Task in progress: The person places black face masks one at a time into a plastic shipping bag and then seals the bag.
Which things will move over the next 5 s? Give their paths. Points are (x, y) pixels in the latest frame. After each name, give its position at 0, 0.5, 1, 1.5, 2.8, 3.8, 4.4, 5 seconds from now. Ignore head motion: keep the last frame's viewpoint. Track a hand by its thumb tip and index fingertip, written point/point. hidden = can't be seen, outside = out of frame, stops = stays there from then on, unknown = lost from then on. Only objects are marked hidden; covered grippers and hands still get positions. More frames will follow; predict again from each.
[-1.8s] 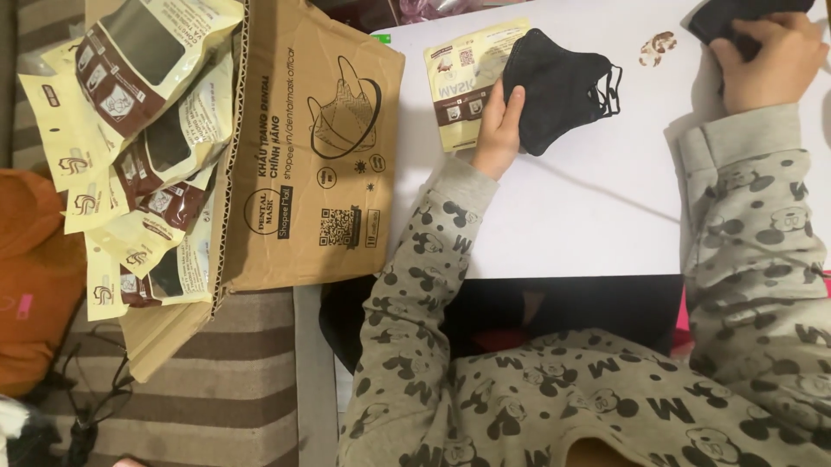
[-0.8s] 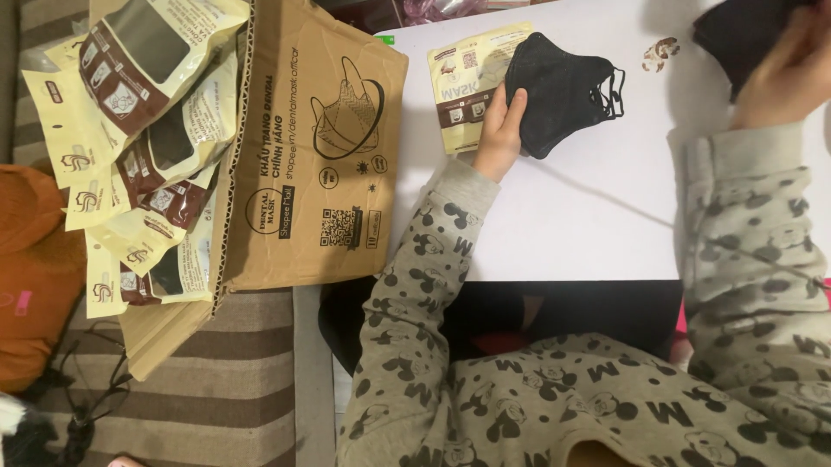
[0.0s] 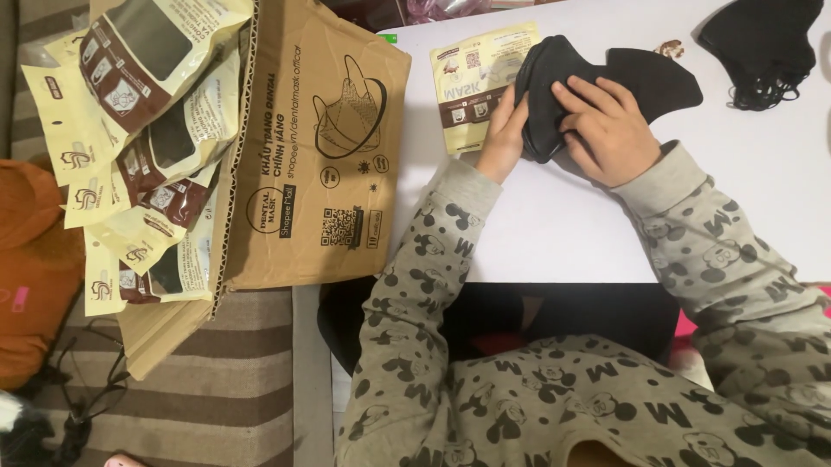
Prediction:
stack of black face masks: (556, 99) (556, 99) (530, 78) (530, 81) (551, 96) (560, 94) (561, 96) (550, 83)
black face mask: (656, 82) (656, 82) (644, 82) (639, 70) (596, 102) (571, 95) hidden hidden
black face mask: hidden hidden hidden hidden (757, 46) (757, 46) (757, 46) (750, 29)
left hand: (528, 91)/(536, 70) (536, 94)/(540, 72) (498, 80)/(493, 60) (500, 81)/(501, 62) (536, 95)/(529, 69) (529, 95)/(511, 73) (536, 102)/(516, 66) (518, 94)/(502, 61)
right hand: (568, 132)/(569, 129) (570, 135)/(567, 126) (667, 96)/(682, 58) (654, 107)/(666, 74) (603, 88)/(647, 32) (576, 103)/(597, 70) (617, 76)/(625, 51) (738, 33)/(743, 22)

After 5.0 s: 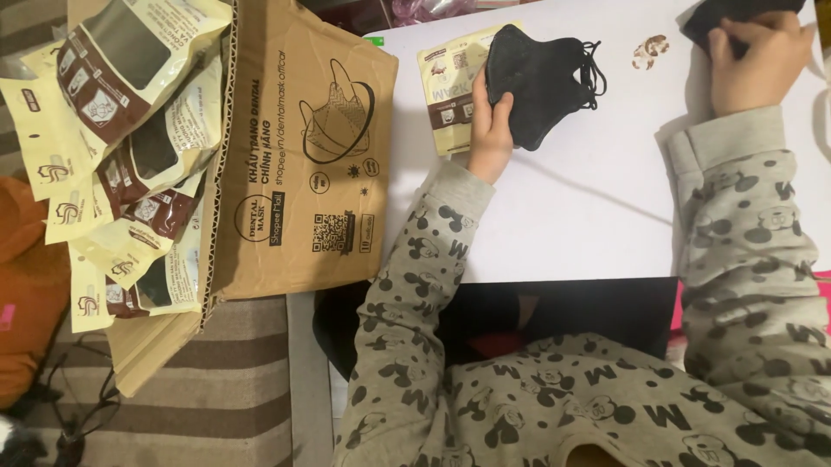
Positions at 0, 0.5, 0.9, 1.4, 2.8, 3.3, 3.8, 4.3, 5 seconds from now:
stack of black face masks: (535, 83) (533, 85) (542, 86) (550, 93) (574, 108) (568, 103) (547, 89) (546, 90) (546, 97)
black face mask: (730, 23) (728, 35) (673, 50) (560, 92) hidden hidden hidden hidden hidden
black face mask: hidden hidden hidden (742, 38) (742, 38) (742, 38) (731, 26) (733, 27) (548, 99)
left hand: (504, 95)/(487, 63) (502, 95)/(488, 63) (509, 96)/(491, 65) (505, 90)/(505, 68) (556, 122)/(554, 91) (540, 105)/(525, 69) (521, 92)/(509, 66) (519, 94)/(510, 70) (520, 97)/(512, 64)
right hand: (718, 28)/(723, 17) (753, 16)/(764, 27) (689, 80)/(673, 61) (564, 113)/(538, 114) (578, 102)/(579, 65) (591, 91)/(609, 44) (700, 39)/(730, 7) (736, 26)/(742, 28) (556, 120)/(564, 133)

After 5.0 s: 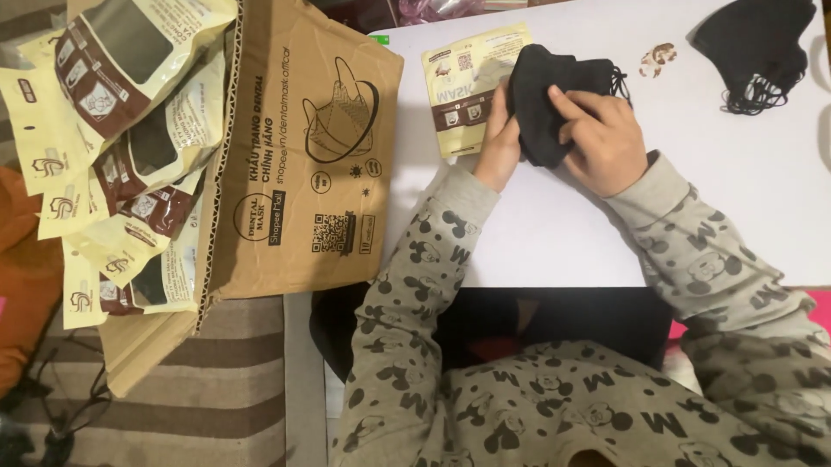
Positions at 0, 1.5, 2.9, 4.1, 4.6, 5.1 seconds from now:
stack of black face masks: (556, 104) (555, 100) (557, 103) (566, 112) (563, 116) (570, 122)
black face mask: (757, 43) (759, 27) (772, 43) (579, 110) hidden hidden
left hand: (529, 103)/(522, 69) (521, 96)/(508, 70) (523, 98)/(514, 73) (527, 103)/(530, 80) (541, 107)/(538, 80) (545, 107)/(537, 68)
right hand: (565, 128)/(573, 141) (723, 51)/(735, 35) (798, 39)/(794, 17) (593, 123)/(557, 127) (595, 139)/(553, 128) (591, 104)/(590, 75)

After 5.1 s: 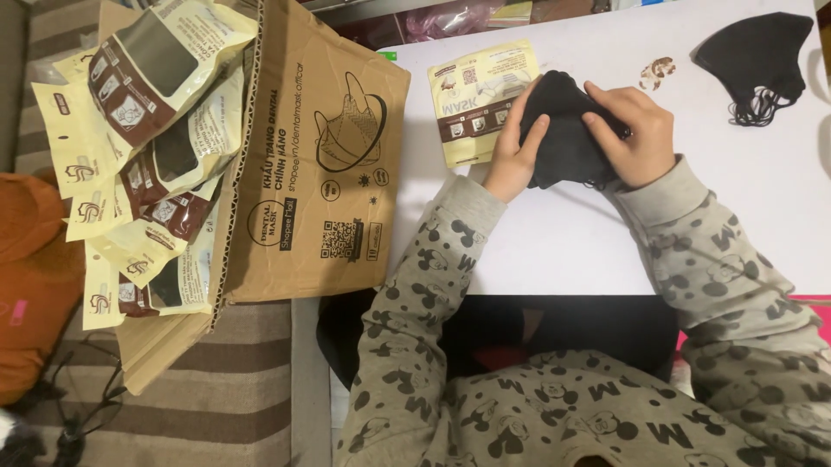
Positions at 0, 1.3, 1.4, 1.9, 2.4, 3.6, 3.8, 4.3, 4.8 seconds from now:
stack of black face masks: (569, 131) (559, 120) (559, 121) (559, 119) (559, 122) (555, 118) (555, 118) (588, 129) (587, 130)
black face mask: (760, 56) (760, 46) (761, 47) (752, 46) (751, 48) (568, 118) hidden hidden hidden
left hand: (544, 116)/(536, 80) (521, 109)/(515, 75) (521, 109)/(514, 75) (520, 109)/(514, 75) (521, 109)/(515, 77) (508, 106)/(512, 76) (508, 106)/(509, 78) (557, 127)/(556, 86) (569, 140)/(569, 93)
right hand: (589, 113)/(588, 86) (704, 67)/(730, 41) (714, 62)/(726, 51) (733, 56)/(734, 59) (730, 65)/(728, 60) (558, 146)/(537, 130) (556, 154)/(535, 128) (589, 121)/(625, 67) (579, 132)/(599, 93)

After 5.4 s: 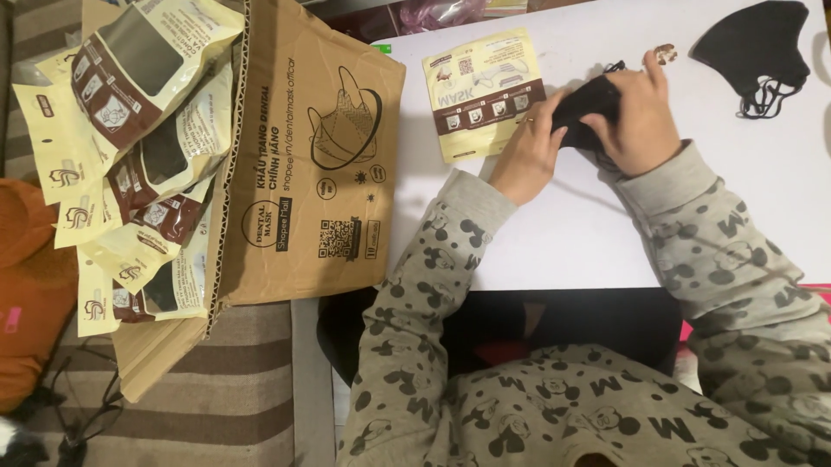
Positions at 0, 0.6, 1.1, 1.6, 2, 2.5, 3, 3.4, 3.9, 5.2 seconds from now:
stack of black face masks: (587, 112) (536, 84) (543, 87) (561, 102) (557, 102) (562, 103) (586, 126) (586, 125) (591, 114) (552, 101)
black face mask: (756, 44) (754, 41) (752, 36) (778, 42) (579, 87) (572, 100) hidden hidden hidden hidden
left hand: (563, 129)/(564, 90) (510, 96)/(502, 79) (519, 99)/(513, 80) (536, 110)/(524, 88) (536, 108)/(525, 78) (533, 100)/(527, 77) (565, 137)/(568, 102) (572, 142)/(567, 89) (567, 128)/(549, 94) (529, 108)/(523, 85)
right hand: (584, 110)/(605, 77) (704, 54)/(717, 39) (714, 54)/(727, 54) (775, 74)/(758, 67) (582, 129)/(550, 104) (548, 162)/(534, 115) (587, 123)/(591, 77) (574, 131)/(587, 77) (681, 74)/(704, 25) (736, 66)/(736, 44)

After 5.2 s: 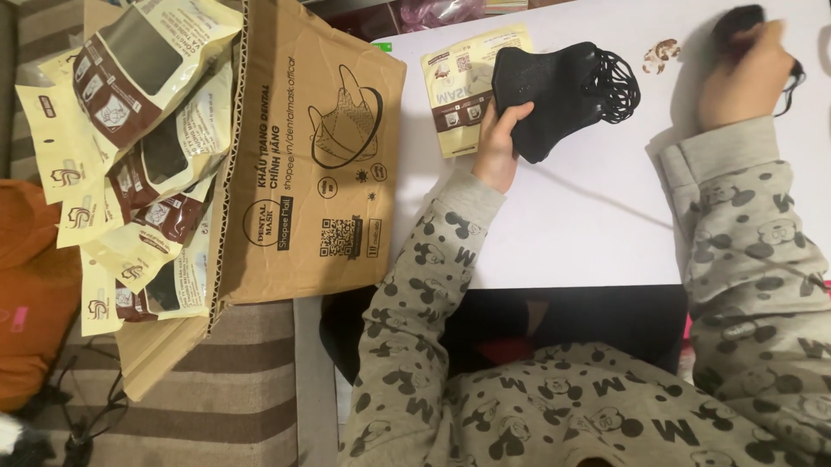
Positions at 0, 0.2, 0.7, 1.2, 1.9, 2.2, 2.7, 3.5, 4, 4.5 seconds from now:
stack of black face masks: (553, 97) (555, 99) (561, 100) (566, 105) (584, 115) (588, 116) (590, 127) (654, 83) (575, 141) (575, 142)
yellow and brown plastic mask bag: (473, 91) (473, 91) (473, 91) (473, 91) (473, 91) (473, 91) (473, 91) (497, 83) (510, 77) (525, 60)
black face mask: (745, 35) (776, 23) (569, 99) hidden hidden hidden hidden hidden hidden hidden
left hand: (529, 104)/(523, 81) (534, 104)/(520, 77) (526, 99)/(524, 70) (539, 103)/(535, 74) (571, 133)/(565, 91) (567, 133)/(564, 95) (569, 130)/(563, 94) (507, 138)/(507, 125) (518, 132)/(527, 125) (517, 107)/(536, 93)
right hand: (741, 60)/(740, 38) (767, 37)/outside (570, 138)/(537, 104) (566, 147)/(565, 93) (579, 119)/(599, 73) (580, 127)/(599, 73) (589, 132)/(586, 120) (659, 77)/(657, 62) (585, 128)/(572, 130) (585, 129)/(576, 129)

